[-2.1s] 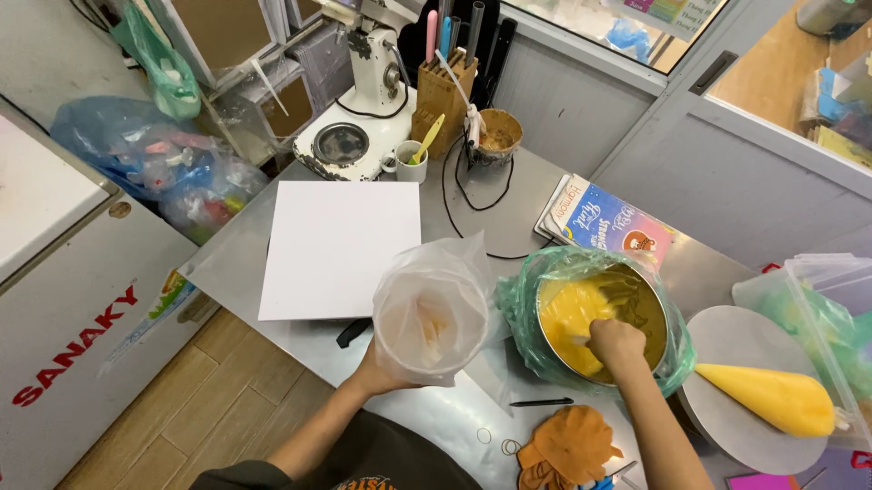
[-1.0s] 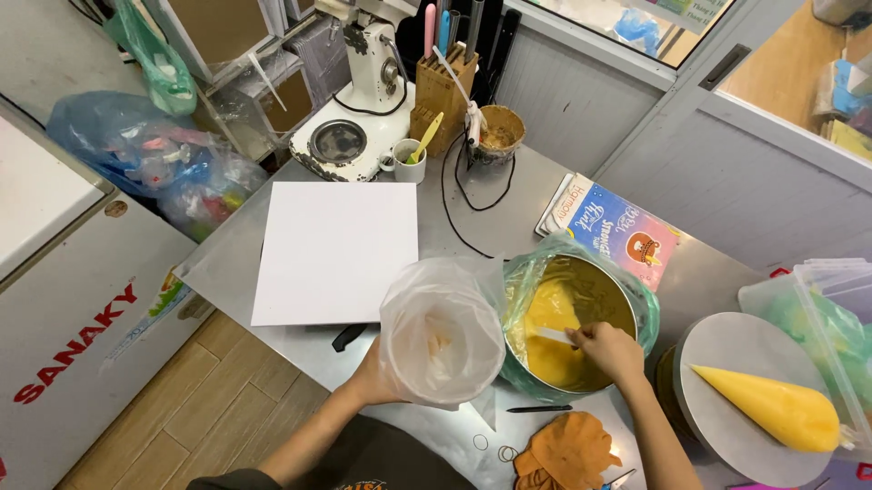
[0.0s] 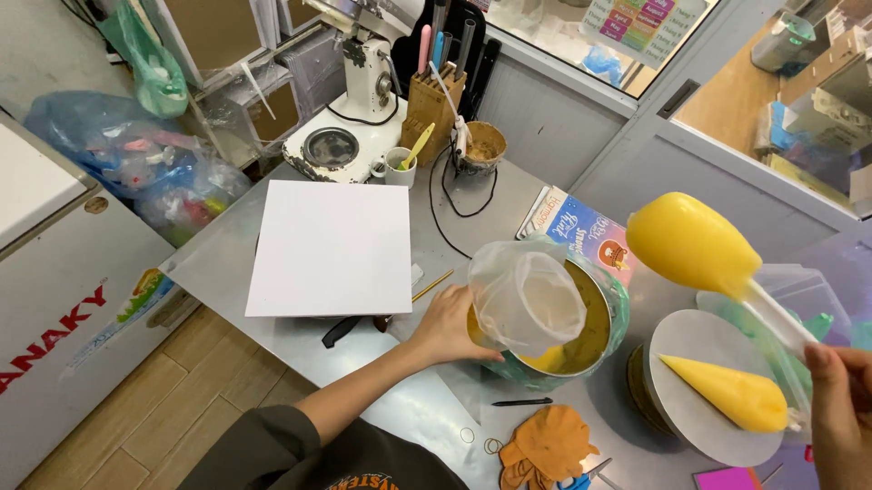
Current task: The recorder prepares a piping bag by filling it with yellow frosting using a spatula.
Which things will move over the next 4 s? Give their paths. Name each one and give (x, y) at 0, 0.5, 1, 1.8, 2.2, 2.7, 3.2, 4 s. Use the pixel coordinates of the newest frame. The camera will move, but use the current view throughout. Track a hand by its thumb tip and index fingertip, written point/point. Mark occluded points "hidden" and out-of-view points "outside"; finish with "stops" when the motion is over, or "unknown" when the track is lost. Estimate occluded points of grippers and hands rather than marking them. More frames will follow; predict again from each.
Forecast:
clear plastic cup lined with a piping bag: (527, 299) (541, 324) (542, 331) (484, 280) (476, 289) (463, 284) (434, 289) (425, 299)
white spatula: (743, 286) (740, 305) (683, 320) (593, 344) (557, 316) (588, 348) (565, 302) (569, 302)
left hand: (497, 362)/(486, 292) (509, 392)/(506, 316) (511, 394)/(510, 311) (483, 335)/(451, 275) (483, 332)/(447, 272) (464, 320)/(425, 273) (453, 337)/(413, 287) (452, 349)/(423, 290)
right hand: (811, 358)/(803, 369) (838, 376)/(835, 393) unknown

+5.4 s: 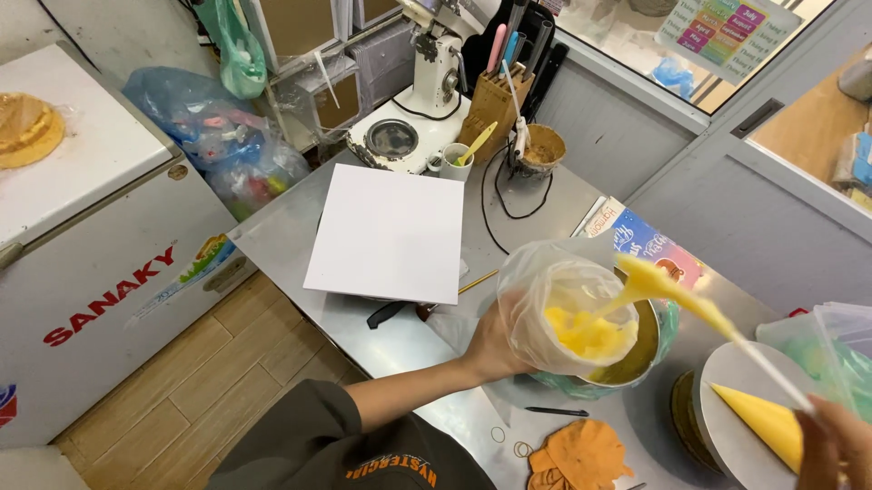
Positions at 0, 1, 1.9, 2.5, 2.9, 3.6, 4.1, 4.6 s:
clear plastic cup lined with a piping bag: (570, 313) (518, 290) (480, 301) (507, 302) (549, 303) (550, 308) (525, 287) (495, 278)
white spatula: (715, 323) (648, 343) (568, 313) (648, 320) (749, 315) (620, 324) (638, 370) (619, 330)
left hand: (561, 363)/(544, 288) (518, 343)/(487, 283) (489, 352)/(462, 302) (500, 349)/(476, 292) (538, 352)/(514, 286) (540, 363)/(516, 284) (516, 344)/(491, 279) (493, 334)/(466, 279)
right hand: (812, 432)/(816, 422) (679, 373)/(678, 374) (589, 318)/(593, 325) (686, 358)/(690, 367) (796, 394)/(814, 389) (697, 397)/(682, 371) (734, 451)/(709, 417) (640, 336)/(639, 339)

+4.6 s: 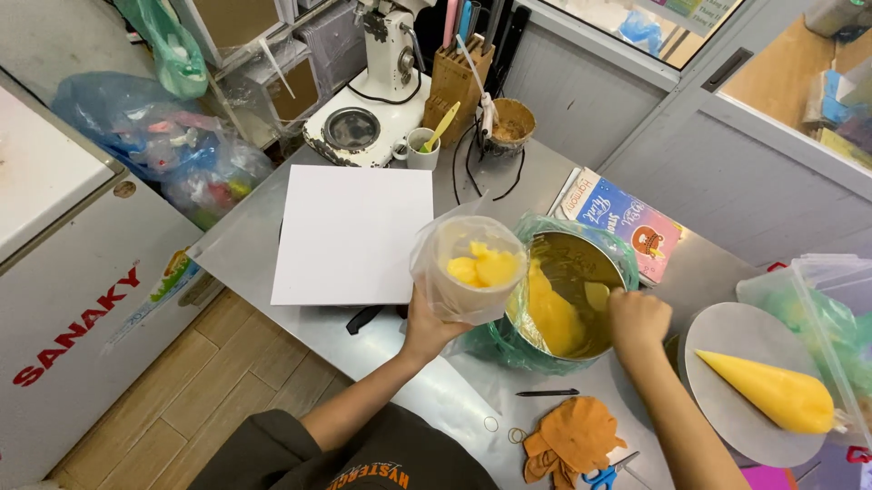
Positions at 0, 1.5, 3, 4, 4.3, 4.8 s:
clear plastic cup lined with a piping bag: (471, 265) (540, 284) (458, 253) (416, 285) (420, 289) (491, 275)
white spatula: (604, 299) (689, 258) (621, 303) (534, 273) (556, 266) (676, 250)
left hand: (475, 323)/(441, 269) (532, 344)/(501, 271) (472, 305)/(427, 257) (437, 315)/(410, 265) (444, 319)/(410, 265) (485, 320)/(454, 271)
right hand: (625, 304)/(624, 306) (730, 333)/(756, 319) (678, 339)/(688, 317) (547, 270)/(555, 280) (589, 289)/(593, 297) (711, 301)/(724, 305)

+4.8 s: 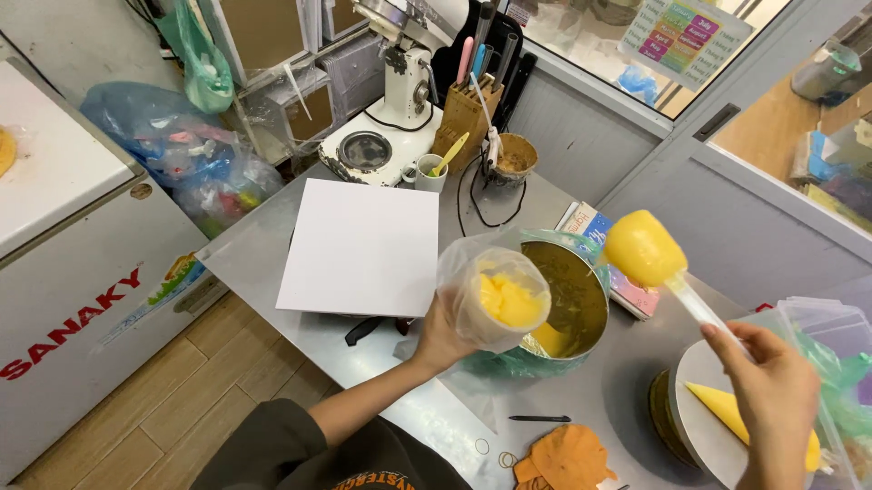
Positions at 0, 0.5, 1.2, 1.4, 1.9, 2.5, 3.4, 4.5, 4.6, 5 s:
clear plastic cup lined with a piping bag: (497, 295) (531, 296) (522, 296) (505, 282) (477, 283) (445, 340) (476, 330) (530, 314) (527, 314) (509, 299)
white spatula: (674, 282) (696, 276) (580, 320) (603, 333) (607, 321) (541, 316) (598, 292) (628, 321) (598, 334) (593, 357)
left hand: (489, 339)/(462, 290) (523, 350)/(493, 282) (517, 349)/(482, 276) (507, 339)/(471, 277) (486, 332)/(443, 276) (418, 327)/(444, 316) (467, 356)/(440, 306) (524, 357)/(493, 290) (526, 360)/(494, 291) (511, 346)/(471, 281)
right hand: (707, 332)/(720, 338) (747, 362)/(770, 366) (667, 382)/(654, 368) (669, 393)/(674, 387) (633, 334)/(634, 330) (545, 322)/(550, 323) (629, 332)/(622, 326) (682, 392)/(686, 372) (663, 396)/(644, 364) (671, 427)/(644, 388)

